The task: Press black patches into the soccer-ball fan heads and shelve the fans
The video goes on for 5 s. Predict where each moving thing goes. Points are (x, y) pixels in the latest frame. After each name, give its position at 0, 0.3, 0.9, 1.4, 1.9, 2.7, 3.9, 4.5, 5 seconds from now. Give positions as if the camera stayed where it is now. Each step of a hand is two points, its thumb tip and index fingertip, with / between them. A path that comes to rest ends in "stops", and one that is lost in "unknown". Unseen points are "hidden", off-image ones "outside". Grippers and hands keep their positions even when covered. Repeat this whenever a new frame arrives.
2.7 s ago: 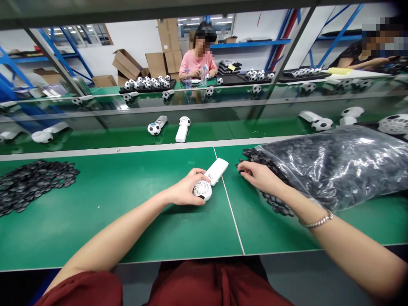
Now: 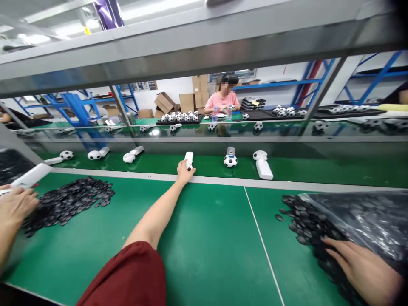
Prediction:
white soccer-ball handheld fan: (189, 161) outside stops
white soccer-ball handheld fan: (133, 155) (133, 155) (145, 152) (173, 185) (215, 223) (261, 255) (244, 237) (245, 244) (244, 240)
small black patch: hidden hidden hidden (290, 253) (316, 271) (264, 270) (241, 244) (239, 247) hidden
small black patch: hidden hidden hidden hidden hidden hidden hidden (275, 259) (260, 254)
left hand: (195, 169)/(187, 160) (167, 164)/(163, 159) (152, 157)/(148, 154) (176, 196)/(175, 184) (213, 256)/(220, 225) (267, 282)/(265, 237) (232, 236)/(257, 226) (256, 267)/(257, 229) (262, 262)/(254, 227)

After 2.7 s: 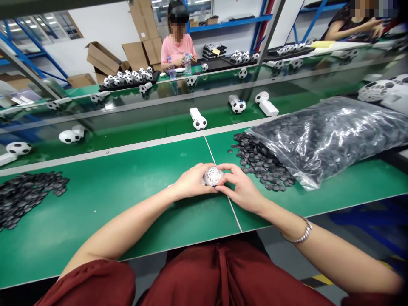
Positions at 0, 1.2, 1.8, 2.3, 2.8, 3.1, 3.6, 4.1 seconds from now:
white soccer-ball handheld fan: (210, 177) (198, 170) (198, 174) (198, 172) (199, 171) (200, 172) (202, 172) (205, 170)
small black patch: (215, 186) (201, 178) (199, 180) hidden hidden hidden hidden hidden
small black patch: hidden hidden (221, 177) (213, 178) (212, 178) (211, 178) (208, 185) (199, 185)
left hand: (218, 193)/(217, 167) (194, 175)/(212, 162) (211, 188)/(212, 163) (215, 183)/(210, 164) (213, 182)/(210, 164) (211, 181)/(210, 164) (214, 192)/(216, 170) (205, 191)/(214, 171)
right hand: (219, 186)/(221, 189) (228, 160)/(224, 159) (223, 176)/(221, 177) (214, 179)/(216, 178) (212, 179)/(217, 178) (210, 179)/(217, 177) (247, 170)/(246, 169) (246, 171)/(241, 170)

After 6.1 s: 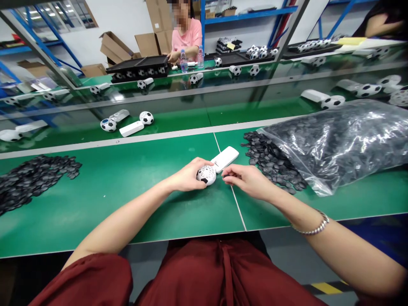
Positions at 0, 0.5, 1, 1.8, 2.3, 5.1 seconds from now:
white soccer-ball handheld fan: (215, 167) (214, 166) (213, 164) (218, 107) (227, 97) (295, 89)
small black patch: (224, 178) (221, 173) (215, 176) hidden hidden hidden
left hand: (204, 185)/(214, 166) (217, 187)/(213, 164) (216, 181)/(213, 166) (212, 128)/(209, 117) (220, 116)/(211, 106) unknown
right hand: (226, 178)/(222, 178) (223, 172)/(221, 172) (215, 176)/(216, 175) (264, 184)/(263, 181) (289, 179)/(286, 174) unknown

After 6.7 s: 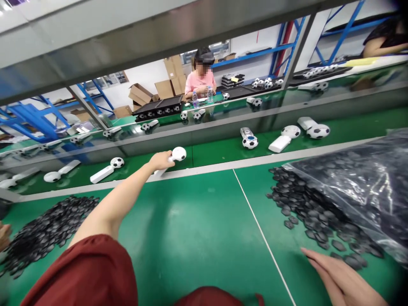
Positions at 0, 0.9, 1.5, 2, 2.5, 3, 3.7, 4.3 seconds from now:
white soccer-ball handheld fan: (171, 160) (244, 224) (248, 224) (248, 225) (248, 222) (239, 221) (239, 219) (238, 218)
small black patch: hidden (277, 245) (259, 238) (258, 238) (257, 234) (243, 233) stops
left hand: (173, 163)/(172, 157) (245, 243)/(237, 213) (258, 242)/(253, 210) (262, 243)/(253, 210) (259, 239)/(254, 211) (235, 223)/(255, 214) (267, 250)/(256, 215) (262, 245)/(257, 217)
right hand: (311, 271)/(301, 252) (280, 247)/(277, 247) (262, 240)/(266, 244) (263, 238)/(267, 242) (263, 235)/(258, 214) (294, 225)/(285, 222) (265, 241)/(267, 244) (262, 237)/(269, 237)

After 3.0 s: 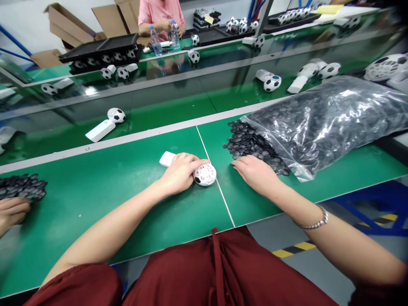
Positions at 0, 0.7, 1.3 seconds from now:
left hand: (191, 173)/(209, 163) (213, 187)/(209, 163) (211, 184)/(209, 164)
right hand: (238, 166)/(233, 165) (212, 181)/(214, 182) (211, 179)/(217, 178)

